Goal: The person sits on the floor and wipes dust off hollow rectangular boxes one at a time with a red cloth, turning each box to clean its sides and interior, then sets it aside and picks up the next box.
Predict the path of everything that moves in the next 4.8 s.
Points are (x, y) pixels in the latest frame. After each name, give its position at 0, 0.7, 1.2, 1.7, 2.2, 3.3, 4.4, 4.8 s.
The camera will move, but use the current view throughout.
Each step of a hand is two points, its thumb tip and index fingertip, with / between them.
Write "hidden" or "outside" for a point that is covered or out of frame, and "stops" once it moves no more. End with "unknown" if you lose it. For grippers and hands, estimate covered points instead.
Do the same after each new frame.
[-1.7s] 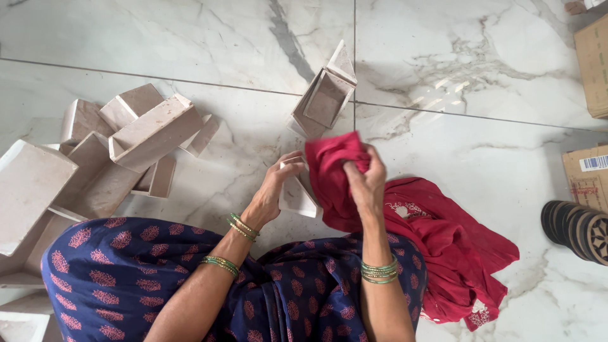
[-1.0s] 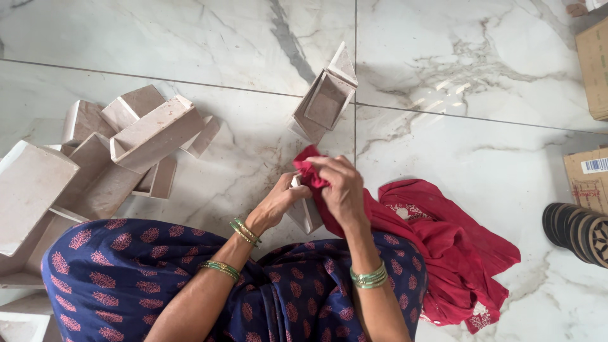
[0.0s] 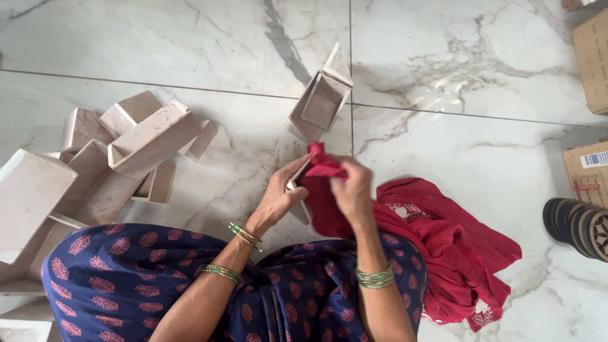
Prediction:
small hollow pinkish-beige box: (300, 190) (305, 193) (297, 178) (283, 169) (275, 160) (277, 158) (276, 151) (282, 152)
red cloth: (325, 192) (331, 185) (335, 197) (315, 200) (317, 169) (306, 173) (301, 176) (298, 183)
left hand: (300, 192)/(306, 151) (308, 194)/(308, 158) (299, 181)/(292, 153) (286, 166)/(271, 151) (295, 162)/(278, 155) (297, 158)/(286, 156) (285, 149)/(274, 146) (283, 143)/(274, 140)
right hand: (335, 171)/(332, 160) (338, 178)/(332, 164) (351, 181)/(351, 176) (317, 190)/(322, 195) (294, 200)/(287, 187) (305, 195)/(291, 186) (305, 191)/(292, 182) (307, 186)/(294, 176)

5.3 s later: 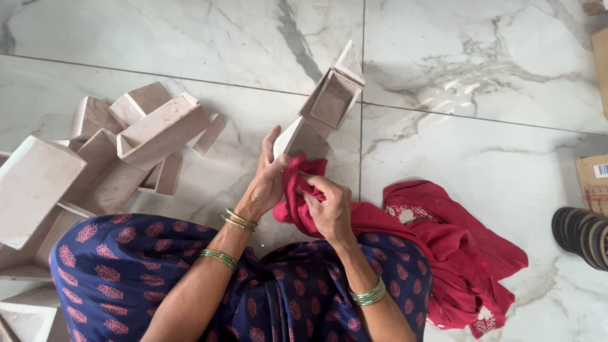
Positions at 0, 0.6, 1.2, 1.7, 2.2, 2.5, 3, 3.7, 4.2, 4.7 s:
small hollow pinkish-beige box: (300, 144) (309, 160) (311, 155) (301, 151) (311, 159) (297, 151) (304, 150) (296, 154) (307, 162) (311, 163)
red cloth: (302, 190) (319, 191) (311, 199) (305, 221) (325, 190) (328, 189) (306, 189) (318, 189) (326, 184) (324, 189)
left hand: (290, 156)/(280, 126) (322, 178)/(294, 129) (316, 173)/(297, 126) (300, 157)/(286, 120) (319, 175)/(301, 131) (309, 166)/(283, 118) (303, 157)/(291, 124) (296, 147)/(299, 142) (313, 158)/(309, 151) (316, 163)/(313, 152)
right hand: (305, 190)/(302, 176) (312, 182)/(311, 184) (324, 181)/(317, 175) (326, 196)/(313, 191) (301, 191)/(304, 183) (339, 180)/(332, 174) (312, 190)/(306, 174) (344, 172)/(345, 162) (309, 185)/(304, 172) (311, 188)/(310, 169)

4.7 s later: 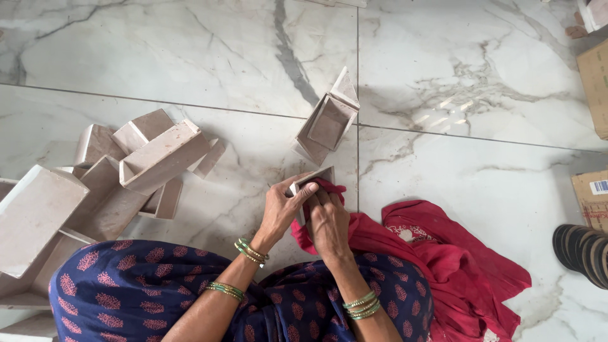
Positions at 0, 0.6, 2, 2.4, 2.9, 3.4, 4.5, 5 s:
small hollow pinkish-beige box: (310, 184) (301, 174) (306, 177) (313, 186) (294, 174) (289, 178) (278, 165) (300, 217)
red cloth: (323, 209) (316, 208) (308, 215) (319, 219) (295, 224) (312, 188) (304, 185) (311, 183)
left hand: (314, 184)/(312, 173) (302, 173)/(302, 167) (307, 178)/(302, 161) (315, 185)/(309, 171) (292, 168)/(286, 161) (286, 167)/(288, 169) (280, 162)/(289, 172) (304, 191)/(302, 180)
right hand: (310, 208)/(309, 190) (297, 208)/(296, 187) (320, 213)/(307, 206) (309, 205)/(308, 207) (320, 214)/(316, 210) (324, 192)/(318, 181) (304, 197)/(301, 192) (322, 193)/(324, 183)

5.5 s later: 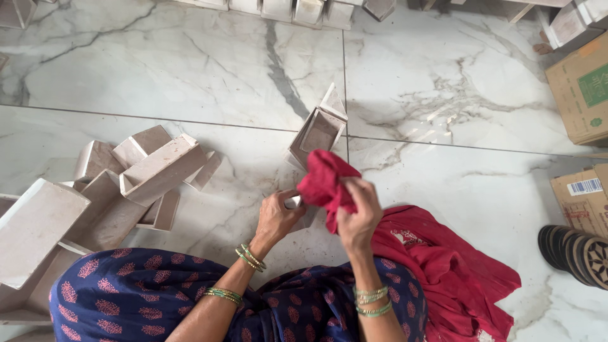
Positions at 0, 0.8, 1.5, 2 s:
small hollow pinkish-beige box: (301, 211) (306, 213) (311, 215) (290, 201)
red cloth: (329, 184) (305, 190) (335, 226) (333, 213)
left hand: (304, 208)/(298, 197) (306, 213)/(302, 197) (300, 188)/(293, 181) (274, 177)/(278, 202)
right hand: (339, 191)/(342, 181) (327, 206)/(317, 189) (311, 205)/(313, 192) (339, 187)/(339, 201)

